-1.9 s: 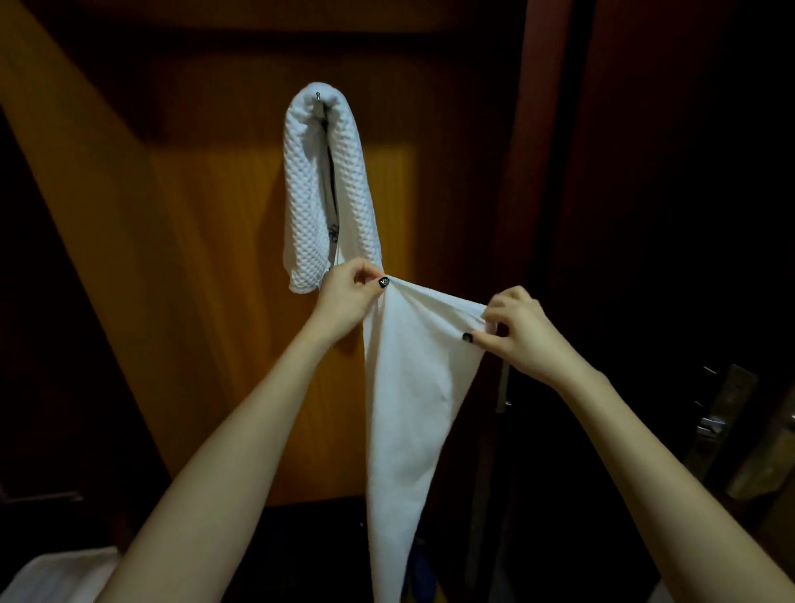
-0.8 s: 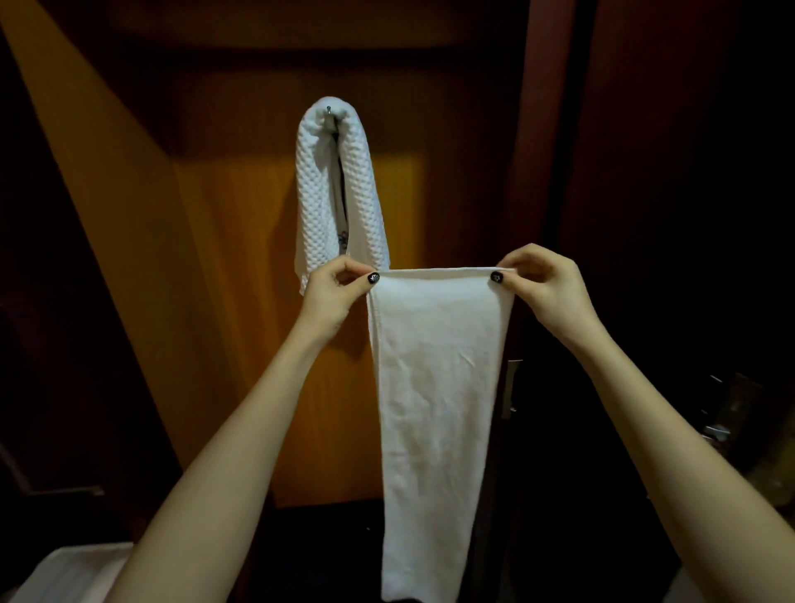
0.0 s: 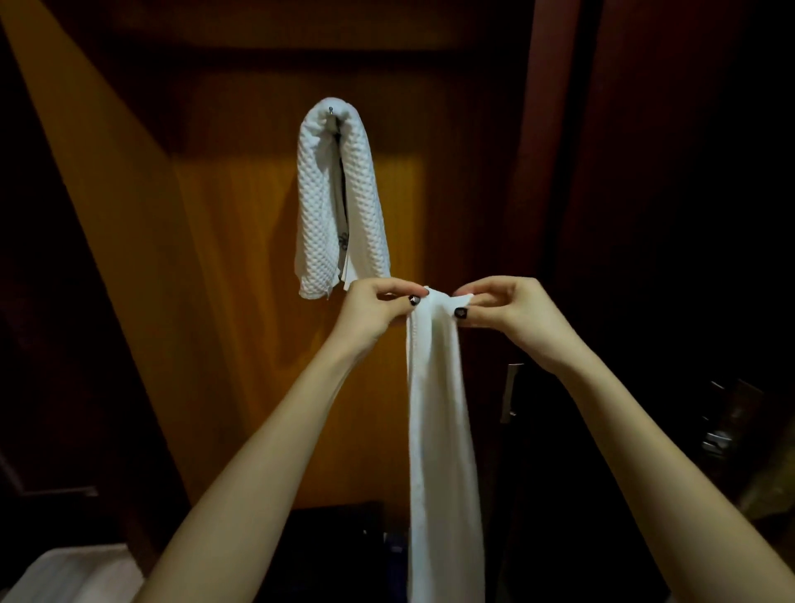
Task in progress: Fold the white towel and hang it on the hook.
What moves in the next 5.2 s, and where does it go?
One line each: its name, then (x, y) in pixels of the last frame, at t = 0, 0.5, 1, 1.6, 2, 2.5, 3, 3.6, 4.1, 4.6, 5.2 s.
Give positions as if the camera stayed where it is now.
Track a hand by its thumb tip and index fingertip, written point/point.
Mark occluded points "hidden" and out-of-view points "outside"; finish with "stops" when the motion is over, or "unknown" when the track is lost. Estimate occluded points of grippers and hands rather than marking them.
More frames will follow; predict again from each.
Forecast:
smooth white towel: (441, 441) (422, 435) (407, 444) (429, 438) (416, 437) (416, 421) (437, 411) (464, 393) (443, 336) (469, 340) (472, 340)
left hand: (415, 299)/(426, 290) (412, 294)/(407, 286) (409, 290)/(414, 281) (407, 283)/(402, 265) (391, 283)/(398, 273) (397, 251)/(408, 246) (433, 320)/(430, 273) (453, 396)/(449, 378) (424, 359)/(413, 343) (455, 368)/(443, 373) (456, 369)/(448, 371)
right hand: (458, 315)/(455, 300) (435, 302)/(438, 300) (414, 285)/(419, 285) (428, 296)/(454, 300) (425, 275)/(430, 262) (433, 271)/(429, 214) (459, 264)/(435, 251) (483, 255)/(459, 221) (484, 172)/(466, 126) (494, 163)/(483, 111) (506, 176)/(501, 129)

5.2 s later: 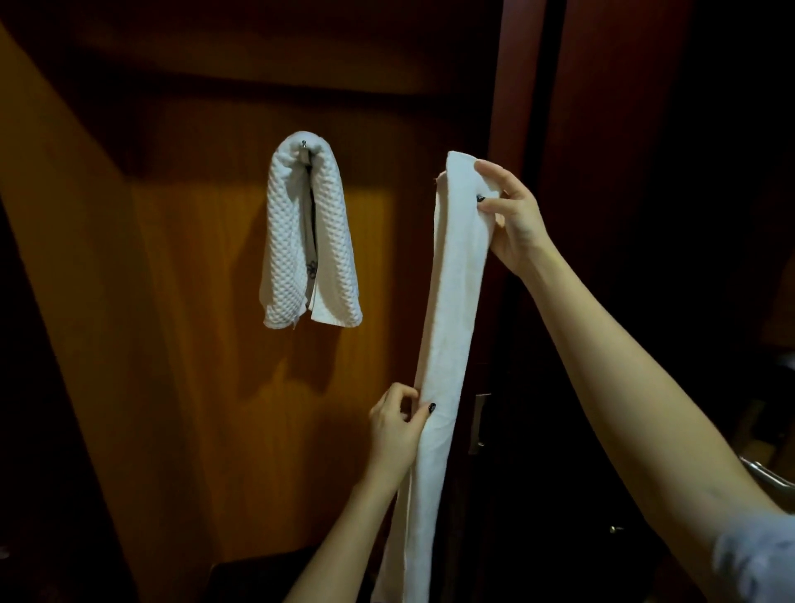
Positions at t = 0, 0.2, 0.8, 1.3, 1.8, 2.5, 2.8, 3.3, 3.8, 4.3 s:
smooth white towel: (443, 373) (436, 375) (419, 380) (343, 290) (286, 184) (277, 111) (291, 122) (356, 181) (375, 203) (383, 219)
left hand: (426, 402)/(419, 404) (415, 402)/(418, 381) (385, 445)/(397, 424) (274, 321)/(285, 314) (209, 193)/(217, 188) (211, 95)/(220, 94) (230, 115)/(238, 118) (261, 166)/(272, 170) (271, 193)/(278, 183) (254, 181)/(259, 169)
right hand: (474, 215)/(469, 173) (481, 210)/(475, 170) (492, 203)/(486, 161) (495, 184)/(509, 132) (428, 136)/(454, 109) (395, 112)/(410, 102) (392, 139)/(393, 140) (381, 198)/(385, 204) (402, 214)/(395, 215) (416, 248)/(409, 231)

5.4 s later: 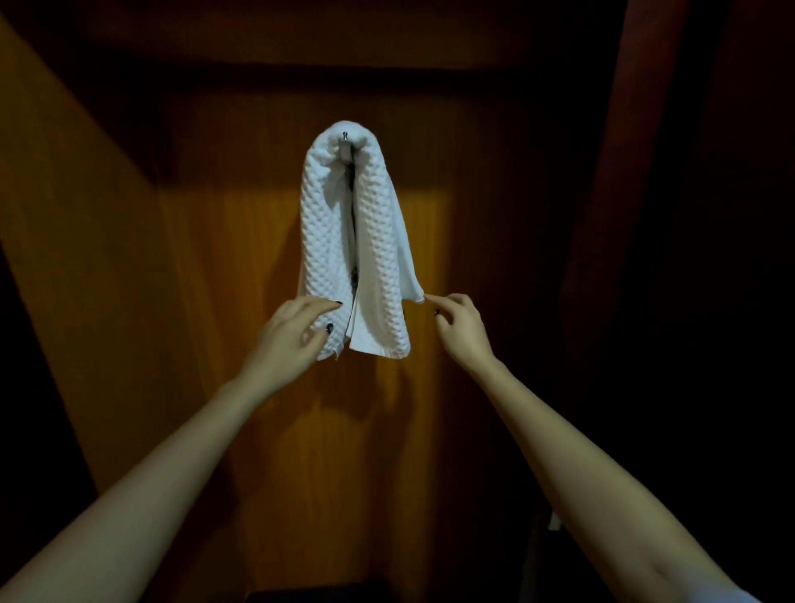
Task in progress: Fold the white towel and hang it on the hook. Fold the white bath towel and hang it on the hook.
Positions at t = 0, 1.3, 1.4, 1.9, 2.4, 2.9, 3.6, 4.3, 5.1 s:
smooth white towel: (407, 267) (393, 198) (388, 199) (385, 212) (408, 303) stops
left hand: (324, 325)/(335, 305) (420, 245)/(425, 246) (412, 250)/(417, 253) (404, 267)/(409, 265) (386, 333)/(397, 314) outside outside outside outside
right hand: (442, 313)/(427, 295) (446, 310)/(437, 290) (434, 321)/(425, 298) (401, 311)/(402, 285) (430, 367)/(437, 333) outside outside outside outside

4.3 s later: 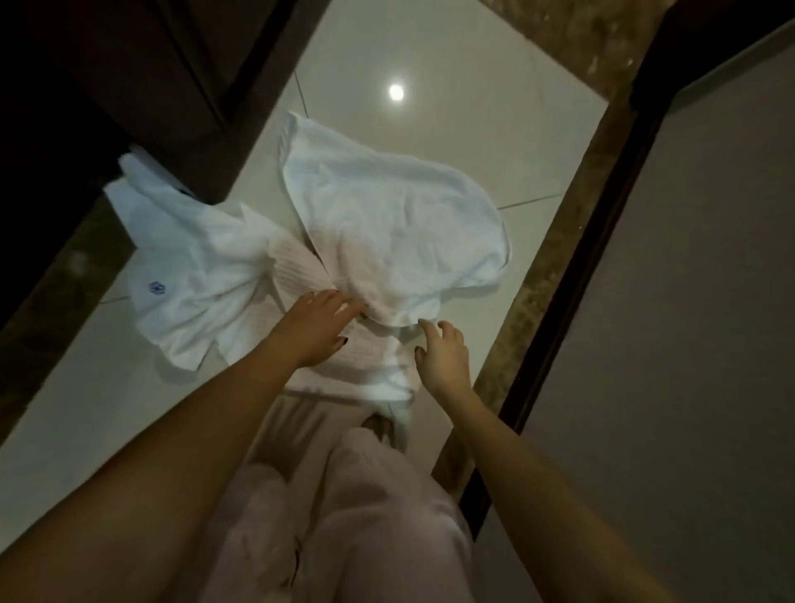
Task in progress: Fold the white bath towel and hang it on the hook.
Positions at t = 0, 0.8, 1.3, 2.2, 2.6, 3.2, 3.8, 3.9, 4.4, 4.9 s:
quilted white bath towel with embossed logo: (395, 224) (418, 223) hidden hidden hidden hidden hidden hidden hidden hidden
left hand: (347, 334)/(363, 298) (408, 271)/(406, 260) unknown
right hand: (421, 346)/(424, 318) (436, 303)/(445, 280) unknown

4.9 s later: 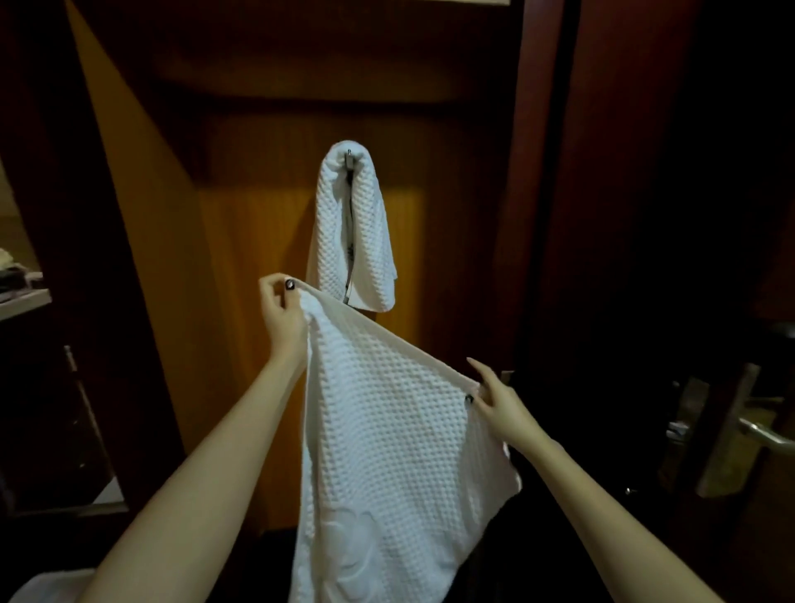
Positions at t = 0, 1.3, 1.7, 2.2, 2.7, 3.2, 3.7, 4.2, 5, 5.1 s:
quilted white bath towel with embossed logo: (385, 448) (453, 455) (436, 459) (419, 456) (400, 448) (391, 452) (418, 453) (426, 454) (407, 470) (407, 470)
left hand: (291, 289)/(292, 279) (440, 346)/(428, 315) (410, 323)/(414, 318) (396, 325)/(402, 315) (350, 310)/(352, 308) (321, 320)/(322, 313) (344, 312)/(335, 314) (341, 314)/(333, 316) (362, 333)/(360, 329) (371, 327)/(369, 324)
right hand: (469, 394)/(463, 369) (451, 324)/(451, 318) (453, 321)/(455, 332) (444, 327)/(446, 330) (443, 367)/(476, 378) (460, 356)/(470, 364) (486, 309)/(493, 326) (485, 301)/(496, 306) (471, 368)/(457, 367) (461, 370)/(449, 362)

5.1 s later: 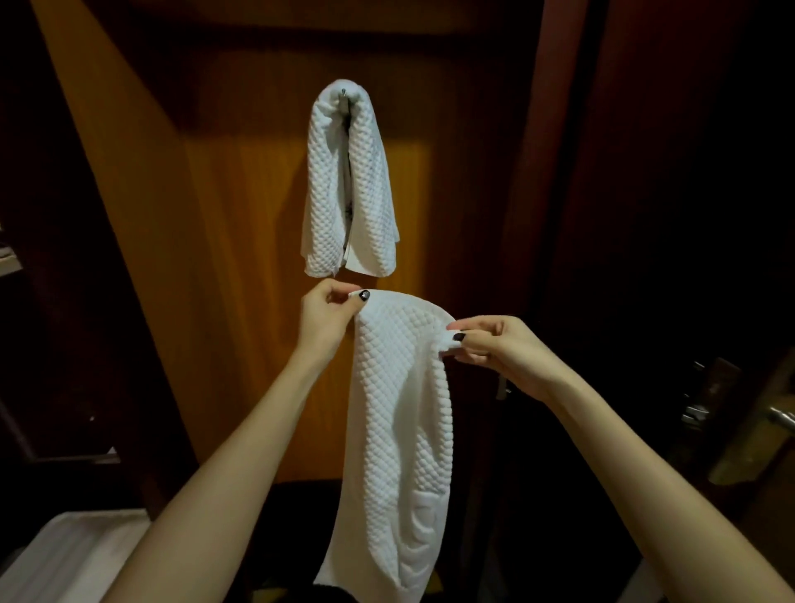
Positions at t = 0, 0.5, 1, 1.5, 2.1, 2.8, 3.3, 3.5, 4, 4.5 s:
quilted white bath towel with embossed logo: (395, 448) (403, 444) (379, 434) (349, 419) (370, 418) (380, 394) (394, 385) (383, 376) (371, 365) (386, 325)
left hand: (362, 293)/(359, 290) (377, 279)/(369, 278) (364, 274)/(366, 268) (352, 255)/(355, 241) (335, 265)/(325, 237) (354, 278)/(364, 247) (379, 251)/(380, 193) (372, 236)/(371, 175) (329, 232)/(325, 178) (398, 401)/(387, 396)
right hand: (459, 343)/(446, 334) (409, 287)/(408, 286) (380, 275)/(381, 275) (374, 259)/(371, 256) (390, 279)/(414, 283) (392, 231)/(399, 177) (446, 216)/(432, 184) (408, 271)/(402, 236) (393, 250)/(368, 221) (418, 237)/(408, 204)

